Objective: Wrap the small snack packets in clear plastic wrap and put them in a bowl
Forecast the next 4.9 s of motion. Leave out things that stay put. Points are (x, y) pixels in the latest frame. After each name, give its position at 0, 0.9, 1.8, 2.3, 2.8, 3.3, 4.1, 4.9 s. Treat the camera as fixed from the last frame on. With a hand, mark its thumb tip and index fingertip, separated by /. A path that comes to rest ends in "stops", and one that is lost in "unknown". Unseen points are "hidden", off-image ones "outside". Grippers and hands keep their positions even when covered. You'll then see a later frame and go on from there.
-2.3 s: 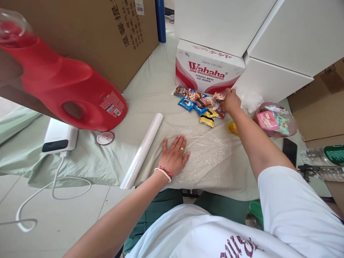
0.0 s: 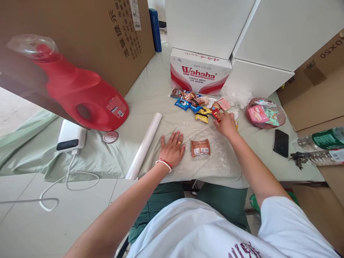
brown snack packet: (200, 148) (200, 148) (200, 148) (199, 150) (197, 147) (197, 148) (199, 150) (193, 145)
red snack packet: (216, 116) (198, 147) (199, 143) (199, 143) (199, 143) (197, 141) (199, 147) (193, 142)
clear plastic wrap sheet: (205, 156) (205, 156) (200, 158) (200, 150) (198, 145) (201, 146) (202, 148) (188, 142)
left hand: (184, 145)/(184, 134) (185, 145)/(184, 134) (178, 176)/(183, 157) (181, 149)/(183, 150) (177, 141)/(177, 143) (190, 141)/(193, 135) (193, 139)/(193, 141) (183, 138)/(178, 132)
right hand: (211, 122)/(213, 116) (203, 152)/(195, 141) (217, 169)/(214, 168) (220, 148)/(220, 150) (214, 129)/(213, 128) (200, 137)/(201, 137) (200, 135)/(200, 136) (197, 153)/(189, 147)

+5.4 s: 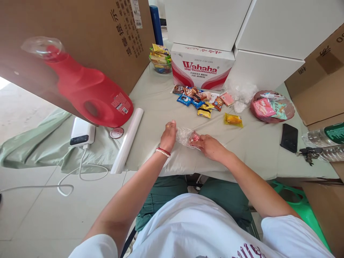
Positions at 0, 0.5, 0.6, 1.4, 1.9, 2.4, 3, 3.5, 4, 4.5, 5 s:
brown snack packet: (195, 140) (201, 138) (202, 137) (209, 134) (214, 131) (245, 122) (276, 113) stops
red snack packet: (195, 138) (205, 137) (202, 134) (194, 131) (217, 127) hidden hidden hidden hidden hidden hidden
clear plastic wrap sheet: (189, 138) (205, 138) (204, 137) (192, 132) (214, 131) (245, 122) (276, 113) stops
clear plastic wrap sheet: (240, 107) (240, 107) (240, 107) (240, 107) (240, 107) (240, 107) (239, 105) (206, 151) (202, 151) (203, 153) (207, 159)
left hand: (180, 126)/(178, 128) (202, 139)/(205, 143) (204, 143)/(207, 145) (194, 158)/(198, 154) (175, 156)/(179, 150) (175, 157)/(180, 150) (176, 157)/(180, 151) (207, 154)/(201, 148) (195, 148)/(192, 152) (202, 155)/(198, 150) (197, 152)/(194, 152)
right hand: (197, 146)/(189, 145) (202, 155)/(194, 150) (206, 157)/(198, 152) (190, 136)/(192, 133) (225, 130)/(218, 126) unknown

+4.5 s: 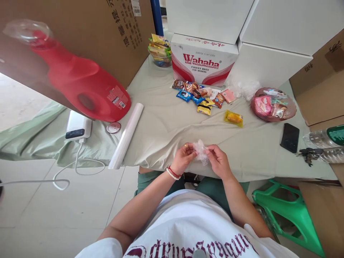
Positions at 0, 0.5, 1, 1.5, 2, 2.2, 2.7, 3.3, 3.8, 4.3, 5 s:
clear plastic wrap sheet: (200, 151) (205, 157) (220, 147) (216, 152) (215, 157) (215, 151) (213, 150) (220, 152) (206, 141) (207, 151) (199, 144)
clear bowl of yellow and green snacks: (160, 52) (160, 52) (160, 52) (160, 52) (159, 51) (158, 57) (161, 79) (164, 88) stops
left hand: (200, 152)/(195, 147) (195, 149)/(192, 149) (178, 147)/(179, 150) (162, 68)/(159, 58) (166, 70)/(165, 63) (162, 74)/(162, 68) (162, 100)/(163, 92) (217, 132)/(222, 135) (207, 138)/(204, 140) (199, 157)/(191, 152) (180, 138)/(185, 137)
right hand: (206, 151)/(205, 152) (222, 150)/(223, 152) (244, 144)/(244, 147) (236, 153)/(238, 153) (233, 157)/(236, 156) (236, 152)/(236, 153) (235, 150)/(233, 151) (232, 137)/(227, 141) (211, 143)/(209, 146) (220, 139)/(222, 146) (214, 155)/(207, 159)

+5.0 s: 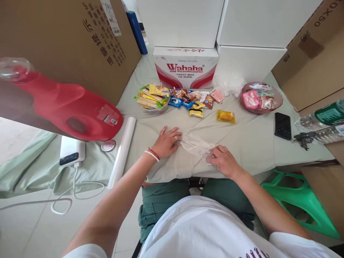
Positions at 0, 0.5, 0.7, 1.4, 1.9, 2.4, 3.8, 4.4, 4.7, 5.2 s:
clear plastic wrap sheet: (196, 147) (201, 153) (202, 155) (192, 145) (198, 139) (199, 141) (201, 148) (198, 153) stops
left hand: (177, 144)/(182, 143) (189, 147)/(181, 146) (187, 154)/(180, 147) (176, 129)/(170, 128) (172, 135)/(169, 136) (178, 141)/(183, 141) (192, 144)/(193, 136) (185, 146)/(181, 133) stops
right hand: (213, 156)/(207, 161) (217, 178)/(207, 180) (235, 150)/(227, 149) (207, 136)/(205, 137) (218, 137)/(219, 139) (204, 153)/(206, 145) (210, 137)/(210, 135) (209, 111)/(209, 111) (194, 107)/(198, 102) (193, 117)/(195, 107)

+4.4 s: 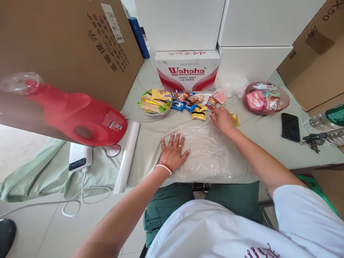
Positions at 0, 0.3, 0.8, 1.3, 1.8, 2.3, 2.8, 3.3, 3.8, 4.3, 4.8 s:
clear plastic wrap sheet: (204, 154) (204, 154) (204, 154) (204, 154) (204, 154) (204, 154) (204, 154) (197, 157) (197, 151) (196, 144) (198, 145)
yellow and black snack packets: (199, 113) (199, 113) (194, 114) (198, 116) (193, 146) (193, 144) (194, 148) (199, 147) stops
right hand: (211, 113)/(211, 113) (196, 110)/(201, 104) (196, 120)/(197, 110) (202, 120)/(199, 110) (197, 152)/(191, 139) (195, 149)/(193, 138) (194, 155)/(191, 139) (213, 177)/(208, 172) (220, 162)/(213, 162) (220, 145)/(218, 144) (201, 131)/(203, 125)

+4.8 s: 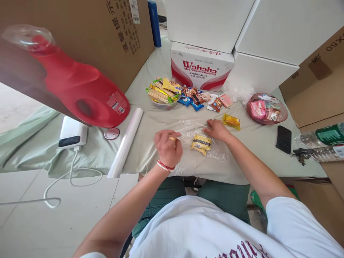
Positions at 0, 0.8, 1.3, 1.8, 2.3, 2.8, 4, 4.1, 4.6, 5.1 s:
clear plastic wrap sheet: (200, 142) (192, 140) (196, 141) (212, 141) (210, 146) (197, 136) (259, 106) stops
yellow and black snack packets: (202, 143) (198, 141) (198, 140) (210, 141) (203, 139) (196, 136) (259, 106) stops
crumpled clear plastic wrap: (238, 92) (238, 92) (238, 92) (238, 92) (238, 92) (238, 92) (238, 92) (238, 92) (238, 96) (251, 134)
left hand: (177, 139)/(181, 134) (172, 130)/(175, 131) (187, 136)/(183, 133) (207, 138)/(206, 145) (198, 154)/(207, 144) (195, 156)/(203, 147) (176, 154)/(180, 149) (176, 154)/(181, 150) (177, 154)/(181, 149) (191, 152)/(191, 153)
right hand: (204, 129)/(206, 124) (199, 150)/(191, 146) (199, 150)/(191, 147) (201, 157)/(193, 156) (216, 152)/(216, 153) (196, 133)/(194, 135) (255, 99)/(255, 101) (249, 93)/(249, 95) (245, 105)/(243, 104) (243, 141)/(245, 144)

